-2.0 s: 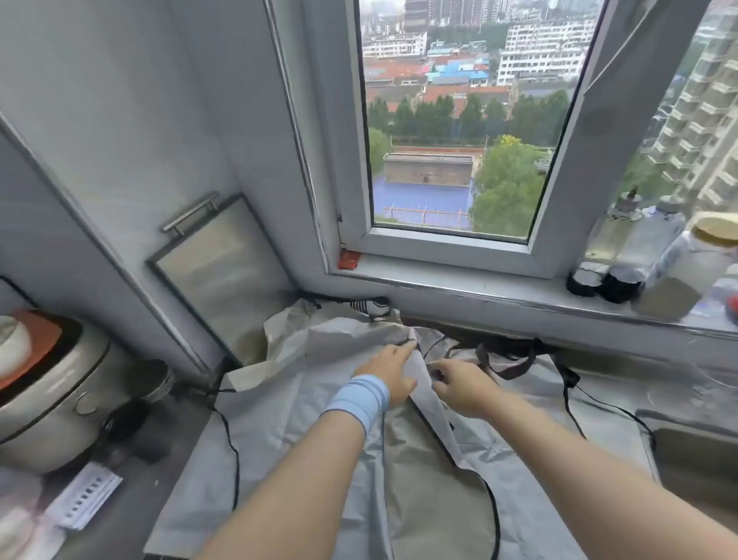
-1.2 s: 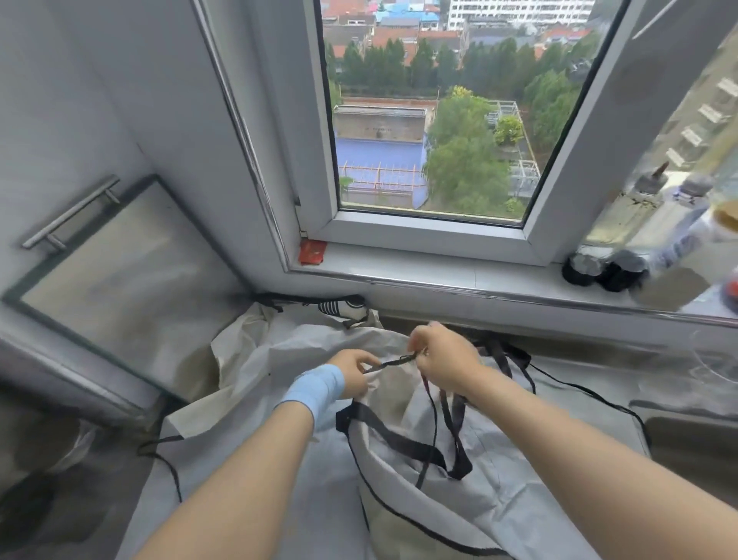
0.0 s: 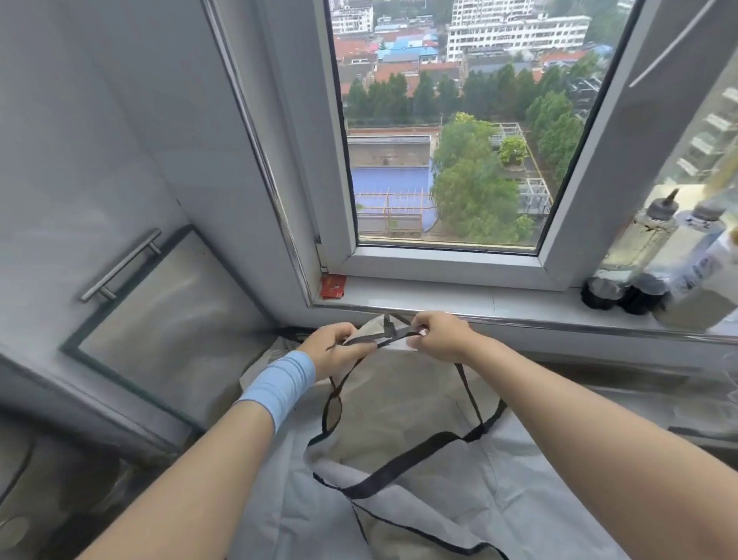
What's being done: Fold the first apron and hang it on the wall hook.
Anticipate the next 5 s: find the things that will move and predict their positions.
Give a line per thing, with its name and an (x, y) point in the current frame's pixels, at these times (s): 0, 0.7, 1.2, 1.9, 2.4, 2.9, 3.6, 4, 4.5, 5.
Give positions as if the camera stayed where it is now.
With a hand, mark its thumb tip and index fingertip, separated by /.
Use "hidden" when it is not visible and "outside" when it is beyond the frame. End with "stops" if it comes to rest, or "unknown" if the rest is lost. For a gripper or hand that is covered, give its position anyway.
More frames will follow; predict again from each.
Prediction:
beige apron with black trim and bear print: (427, 491) (441, 456) (444, 437) (482, 441) (482, 476) (476, 530) (476, 477) (460, 451) (454, 455) (474, 478)
left hand: (374, 346)/(355, 350) (327, 297)/(341, 297) (366, 326)/(363, 282) (456, 529)/(449, 525) outside/(446, 535) outside (451, 409)/(435, 371) (397, 358)/(400, 330) (415, 469)/(416, 436) outside/(505, 525)
right hand: (408, 340)/(410, 335) (453, 278)/(449, 281) (446, 323)/(445, 283) (476, 486)/(474, 497) (515, 536)/(511, 512) outside (456, 373)/(452, 384) (477, 333)/(470, 320) (452, 475)/(437, 439) (560, 554)/(559, 506)

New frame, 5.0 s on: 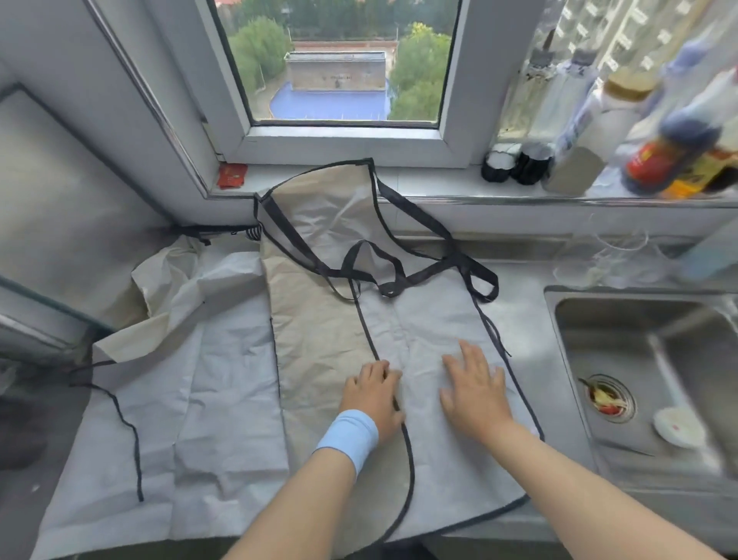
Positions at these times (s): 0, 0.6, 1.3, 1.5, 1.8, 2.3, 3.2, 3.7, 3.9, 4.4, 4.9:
beige apron with black trim and bear print: (375, 341) (389, 352) (356, 373) (350, 376) (342, 367) (353, 363) (335, 355) (335, 348) (343, 342) (340, 349) (349, 341)
left hand: (403, 411)/(399, 373) (440, 451)/(432, 392) (361, 430)/(354, 409) (375, 413)/(349, 378) (316, 410)/(326, 392) (336, 339)/(352, 327) (277, 315)/(281, 316) (275, 291)/(276, 290) (336, 329)/(336, 332) (267, 303)/(284, 296) (332, 285)/(328, 263)
right hand: (443, 389)/(448, 355) (477, 422)/(498, 424) (382, 413)/(395, 412) (370, 393)/(372, 395) (351, 376)/(332, 360) (370, 329)/(365, 325) (315, 292)/(308, 286) (338, 285)/(344, 285) (363, 268)/(365, 271) (307, 313)/(289, 294) (385, 270)/(383, 265)

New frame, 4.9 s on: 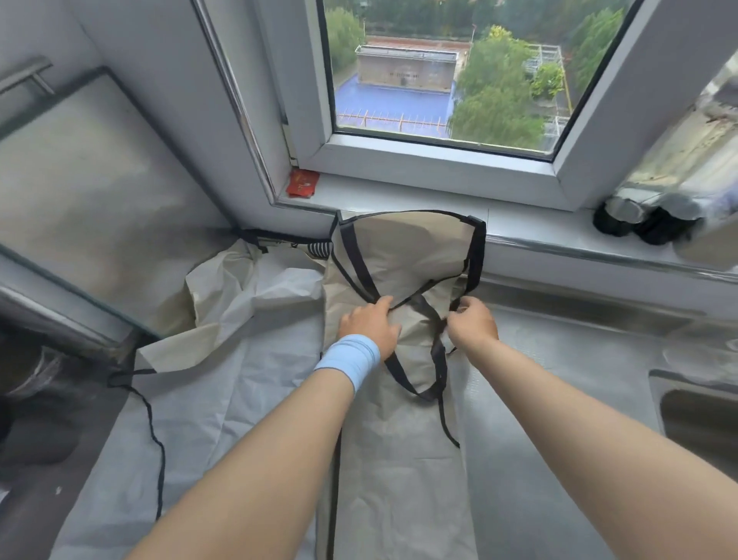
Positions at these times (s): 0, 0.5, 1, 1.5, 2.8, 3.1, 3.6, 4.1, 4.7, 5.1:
beige apron with black trim and bear print: (401, 393) (398, 372) (405, 369) (400, 393) (400, 531) (400, 468) (403, 427) (403, 422) (400, 411) (397, 395)
left hand: (392, 325)/(390, 297) (441, 269)/(434, 276) (416, 269)/(408, 252) (376, 444)/(382, 393) outside (367, 469)/(374, 445) (382, 433)/(392, 403) (386, 393)/(406, 380) (376, 274)/(383, 278) (329, 276)/(354, 269)
right hand: (454, 316)/(451, 308) (448, 308)/(439, 295) (454, 334)/(461, 314) (421, 408)/(417, 375) outside (464, 468)/(441, 455) (462, 387)/(462, 380) (473, 377)/(472, 377) (425, 271)/(419, 283) (443, 278)/(440, 282)

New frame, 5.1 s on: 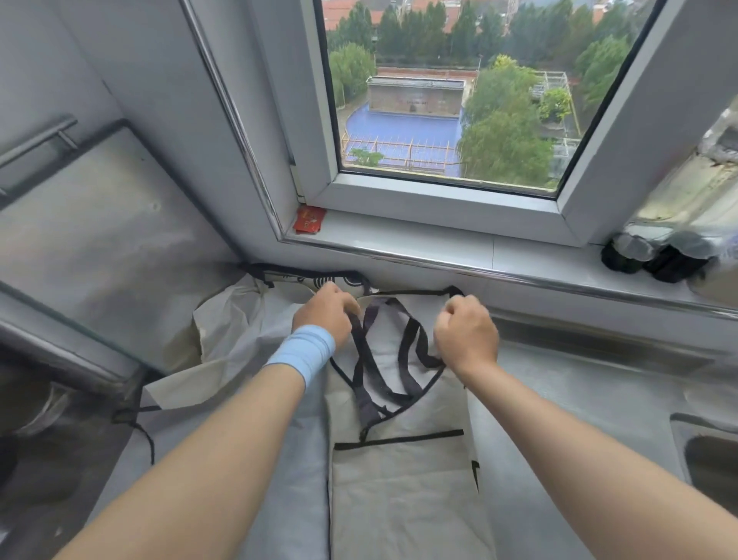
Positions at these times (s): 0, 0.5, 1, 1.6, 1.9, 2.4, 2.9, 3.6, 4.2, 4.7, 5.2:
beige apron with black trim and bear print: (401, 439) (402, 456) (398, 480) outside outside (431, 469) (430, 465) (426, 463) (430, 464) (426, 442) (427, 446)
left hand: (333, 314)/(358, 306) (345, 417)/(350, 415) outside outside outside (386, 424)/(388, 410) (369, 394)/(398, 385) (339, 337)/(346, 336) (392, 382)/(388, 393) (366, 354)/(375, 347) (363, 340)/(366, 341)
right hand: (448, 317)/(445, 320) (439, 424)/(447, 422) outside outside outside (474, 426)/(474, 428) (442, 393)/(456, 392) (426, 314)/(435, 296) (422, 331)/(422, 341) (452, 321)/(451, 304) (438, 361)/(438, 365)

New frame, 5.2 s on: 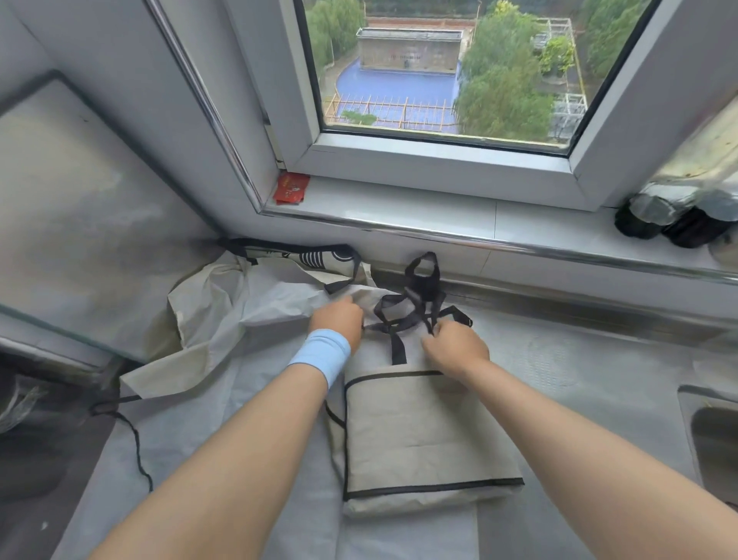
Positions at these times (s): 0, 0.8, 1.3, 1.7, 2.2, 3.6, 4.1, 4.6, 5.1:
beige apron with black trim and bear print: (424, 427) (416, 440) (407, 481) (413, 453) (407, 447) (407, 465) (407, 428) (407, 424) (404, 432)
left hand: (354, 319)/(358, 320) (373, 405)/(366, 379) (344, 398)/(340, 400) (378, 401)/(379, 388) (402, 439)/(398, 393) (346, 484)/(352, 483) (358, 407)/(369, 377) (398, 444)/(388, 410) (368, 447)/(386, 434)
right hand: (435, 339)/(435, 343) (453, 400)/(448, 379) (441, 413)/(453, 416) (431, 374)/(441, 370) (417, 451)/(417, 419) (451, 487)/(473, 466) (428, 402)/(442, 390) (414, 427)/(413, 387) (428, 442)/(418, 427)

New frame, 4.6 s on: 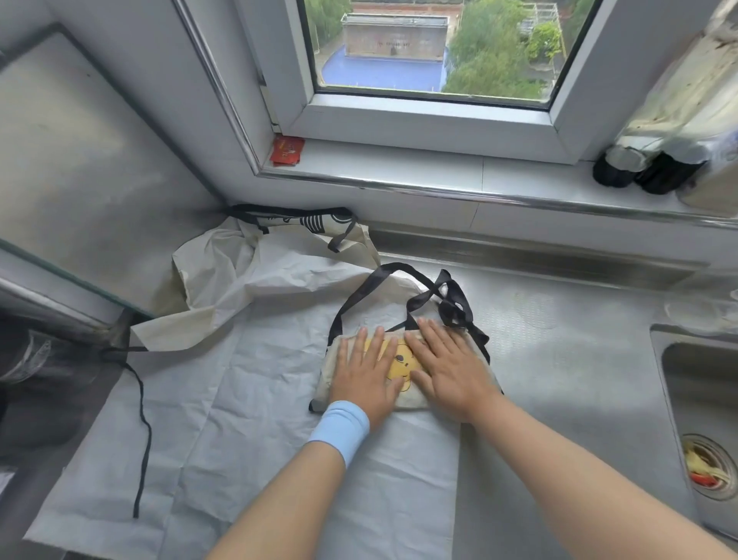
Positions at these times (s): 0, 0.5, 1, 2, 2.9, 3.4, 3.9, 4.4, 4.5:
beige apron with black trim and bear print: (404, 367) (401, 371) (402, 364) (394, 360) (395, 341) (402, 322) (361, 345) (286, 300) (280, 282)
left hand: (396, 384)/(385, 358) (369, 385)/(384, 375) (361, 389)/(360, 378) (357, 383)/(358, 365) (373, 355)/(381, 318) (378, 335)/(390, 321) (348, 375)/(365, 352) (268, 347)/(279, 312) (265, 335)/(275, 298)
right hand: (410, 368)/(409, 334) (424, 379)/(414, 367) (436, 374)/(450, 382) (433, 368)/(443, 363) (422, 347)/(407, 321) (428, 315)/(417, 309) (396, 340)/(413, 304) (447, 285)/(452, 317) (442, 283)/(473, 320)

